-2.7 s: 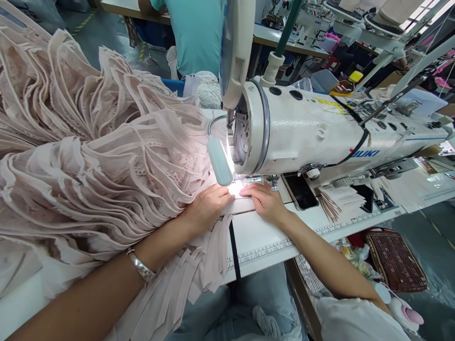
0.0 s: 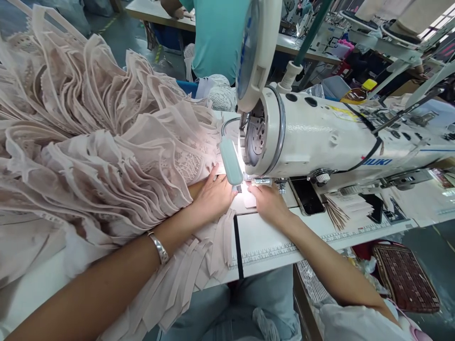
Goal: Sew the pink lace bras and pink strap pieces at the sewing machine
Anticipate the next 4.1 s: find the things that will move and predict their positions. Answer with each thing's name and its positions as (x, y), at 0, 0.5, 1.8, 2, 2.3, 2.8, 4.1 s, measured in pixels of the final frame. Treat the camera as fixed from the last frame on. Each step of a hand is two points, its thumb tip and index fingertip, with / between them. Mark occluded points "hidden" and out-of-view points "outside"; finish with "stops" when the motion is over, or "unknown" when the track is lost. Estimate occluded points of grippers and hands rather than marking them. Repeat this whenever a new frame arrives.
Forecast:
pink lace bra: (183, 156) (184, 155) (184, 156) (181, 155) (180, 152) (180, 144) (180, 144)
pink lace bra: hidden hidden hidden hidden hidden (166, 201) (178, 180)
left hand: (234, 190)/(237, 185) (234, 189)/(236, 185) (233, 189)/(232, 185) (225, 179)/(222, 177) (218, 181)/(224, 182) unknown
right hand: (259, 194)/(247, 194) (258, 196)/(243, 187) (257, 194)/(244, 191) (261, 194)/(248, 194) (261, 192)/(251, 191) (217, 231)/(220, 216) (341, 206)/(339, 204)

